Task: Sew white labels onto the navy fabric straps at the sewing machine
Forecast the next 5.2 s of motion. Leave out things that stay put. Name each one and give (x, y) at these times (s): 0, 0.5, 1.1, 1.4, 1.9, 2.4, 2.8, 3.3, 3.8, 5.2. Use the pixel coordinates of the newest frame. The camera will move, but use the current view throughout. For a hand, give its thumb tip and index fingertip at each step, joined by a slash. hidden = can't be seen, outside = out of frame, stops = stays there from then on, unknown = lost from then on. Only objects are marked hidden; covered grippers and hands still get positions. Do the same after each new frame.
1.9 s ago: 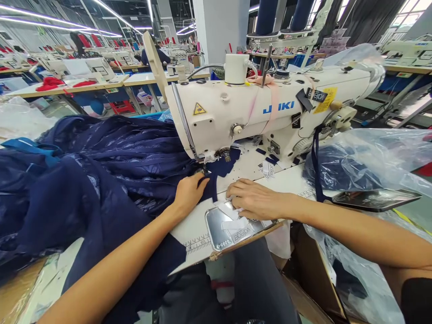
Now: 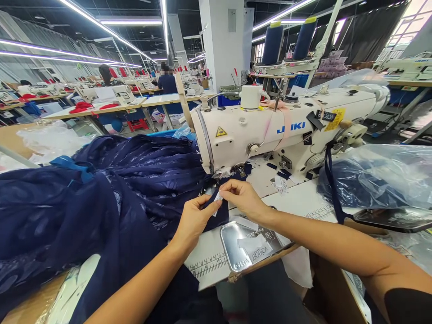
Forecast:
navy fabric piece with strap: (217, 209) (174, 204) (218, 189) (215, 191) (216, 192) (216, 195) (218, 195) (219, 196) (220, 194) (222, 188)
white label: (218, 199) (173, 184) hidden hidden hidden hidden hidden hidden hidden hidden
left hand: (224, 201)/(221, 206) (182, 190)/(179, 190) (220, 197)/(219, 202) (216, 200)/(216, 206) (215, 198)/(215, 206) (217, 199)/(219, 199) (218, 199)/(218, 203) (218, 203)/(216, 206) (216, 204)/(220, 206) (219, 196)/(222, 198)
right hand: (219, 192)/(222, 196) (250, 168)/(248, 172) (248, 170)/(247, 172) (241, 197)/(240, 191) (231, 192)/(233, 196) (225, 194)/(229, 198) (225, 195)/(226, 200) (230, 203)/(224, 203) (232, 193)/(222, 194) (230, 185)/(221, 185)

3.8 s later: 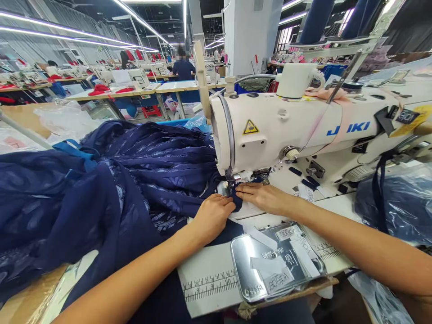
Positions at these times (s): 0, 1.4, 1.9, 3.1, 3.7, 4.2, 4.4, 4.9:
navy fabric piece with strap: (233, 197) (235, 191) (232, 192) (230, 190) (232, 189) (229, 186) (230, 186) (222, 182)
left hand: (227, 209)/(232, 212) (232, 200)/(235, 203) (224, 203)/(226, 201) (222, 200)/(231, 200) (220, 199)/(231, 199) (217, 194)/(229, 193) (219, 192)/(228, 190) (230, 197)/(221, 185)
right hand: (247, 198)/(235, 197) (245, 188)/(233, 187) (244, 193)/(237, 189) (242, 199)/(234, 200) (243, 198)/(235, 197) (239, 203)/(233, 191) (240, 202)/(234, 187) (237, 205)/(238, 190)

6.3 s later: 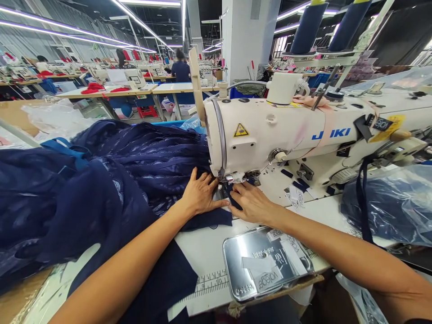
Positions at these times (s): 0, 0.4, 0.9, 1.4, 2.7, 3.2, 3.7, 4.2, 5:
navy fabric piece with strap: (211, 178) (210, 177) (209, 184) (191, 182) (191, 182) hidden hidden hidden hidden
navy fabric piece with strap: (215, 219) (215, 219) (215, 219) (229, 228) (212, 218) (243, 222) (244, 246) (236, 250) (194, 213)
white label: hidden hidden hidden (274, 228) (255, 233) (267, 225) (232, 224) (228, 222) (189, 184)
small navy fabric scrap: (233, 198) (231, 196) (235, 189) (240, 190) (240, 190) (240, 190) (240, 190) (240, 190) (236, 189)
left hand: (228, 202)/(219, 182) (227, 200)/(218, 183) (221, 204)/(220, 196) (219, 218)/(214, 218) (202, 228)/(208, 232) (237, 211)/(229, 222) (242, 218)/(235, 230) (238, 221)/(235, 224) (197, 193)/(193, 196)
right hand: (229, 205)/(232, 198) (227, 205)/(231, 196) (237, 196)/(231, 186) (285, 228)/(281, 227) (266, 229)/(258, 231) (273, 219)/(266, 217) (238, 211)/(228, 207) (234, 211)/(236, 216) (245, 207)/(241, 205)

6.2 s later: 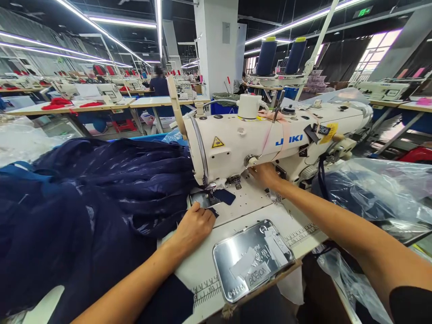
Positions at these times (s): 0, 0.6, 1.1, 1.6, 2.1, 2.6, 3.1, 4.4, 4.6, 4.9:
navy fabric piece with strap: (209, 212) (205, 217) (205, 217) (211, 213) (213, 212) (210, 215) (215, 208) (216, 202) (215, 199) (211, 201)
small navy fabric scrap: (224, 196) (217, 213) (214, 199) (217, 198) (221, 196) (221, 196) hidden hidden hidden hidden
left hand: (210, 215)/(208, 222) (204, 222)/(203, 227) (203, 222)/(201, 231) (209, 218)/(212, 214) (210, 219)/(211, 221) (206, 227)/(204, 228) (215, 217)/(217, 221) (213, 207)/(218, 209) (219, 209)/(220, 206) (200, 212)/(209, 202)
right hand: (249, 168)/(246, 168) (217, 207)/(208, 210) (217, 209)/(217, 211) (218, 208)/(222, 214) (218, 208)/(220, 215) (224, 220)/(215, 218) (227, 205)/(216, 204) (225, 198)/(213, 199) (225, 198)/(214, 197) (224, 205)/(217, 202)

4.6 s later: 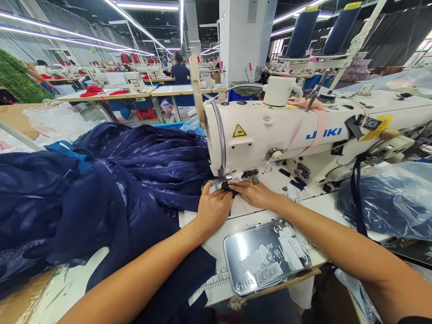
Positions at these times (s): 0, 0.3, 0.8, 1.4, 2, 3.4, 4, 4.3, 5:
navy fabric piece with strap: (228, 190) (225, 192) (221, 192) (224, 190) (222, 189) (216, 184) (210, 177) (209, 176) (206, 173)
left hand: (232, 201)/(233, 197) (212, 201)/(222, 193) (214, 200)/(221, 193) (224, 200)/(225, 201) (213, 203)/(226, 201) (213, 194)/(213, 190) (214, 190)/(215, 187) (215, 189)/(216, 186) (214, 184)/(214, 183)
right hand: (239, 190)/(227, 188) (237, 197)/(229, 193) (235, 196)/(225, 197) (236, 198)/(228, 200) (236, 199)/(228, 199) (232, 203)/(233, 189) (243, 199)/(238, 200) (242, 199)/(236, 201) (239, 197)/(233, 197)

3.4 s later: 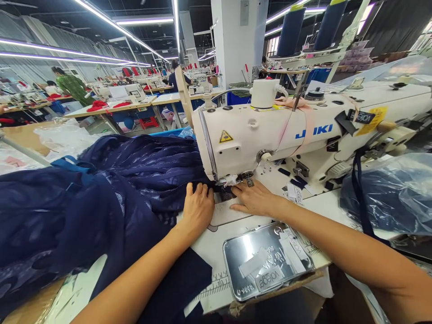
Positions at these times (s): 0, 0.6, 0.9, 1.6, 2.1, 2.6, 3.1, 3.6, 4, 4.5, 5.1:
navy fabric piece with strap: (214, 188) (208, 181) (207, 180) (205, 178) (188, 185) hidden hidden hidden hidden hidden hidden
navy fabric piece with strap: (189, 274) (189, 274) (189, 274) (189, 274) (191, 260) (229, 230) (237, 207) (250, 217) (240, 221) (227, 225) (208, 238)
white label: hidden hidden hidden hidden hidden hidden hidden (300, 189) (292, 188) (272, 200) (232, 222)
small navy fabric scrap: (226, 193) (229, 193) (228, 193) (227, 194) (234, 190) (236, 188) stops
left hand: (211, 198)/(212, 194) (213, 194)/(214, 191) (213, 193)/(215, 190) (213, 188)/(214, 187) (191, 238)/(191, 235) (223, 209)/(226, 211) (222, 205)/(220, 201) (230, 203)/(229, 203) (226, 207)/(222, 208) (224, 206)/(222, 207) (220, 207)/(220, 210)
right hand: (231, 206)/(232, 192) (242, 201)/(238, 203) (240, 202)/(236, 204) (238, 200)/(233, 200) (242, 196)/(240, 191) (242, 201)/(238, 198) (285, 178)/(282, 181) (315, 188)/(310, 193) (292, 182)/(294, 182) (289, 185)/(283, 184) (235, 214)/(239, 215)

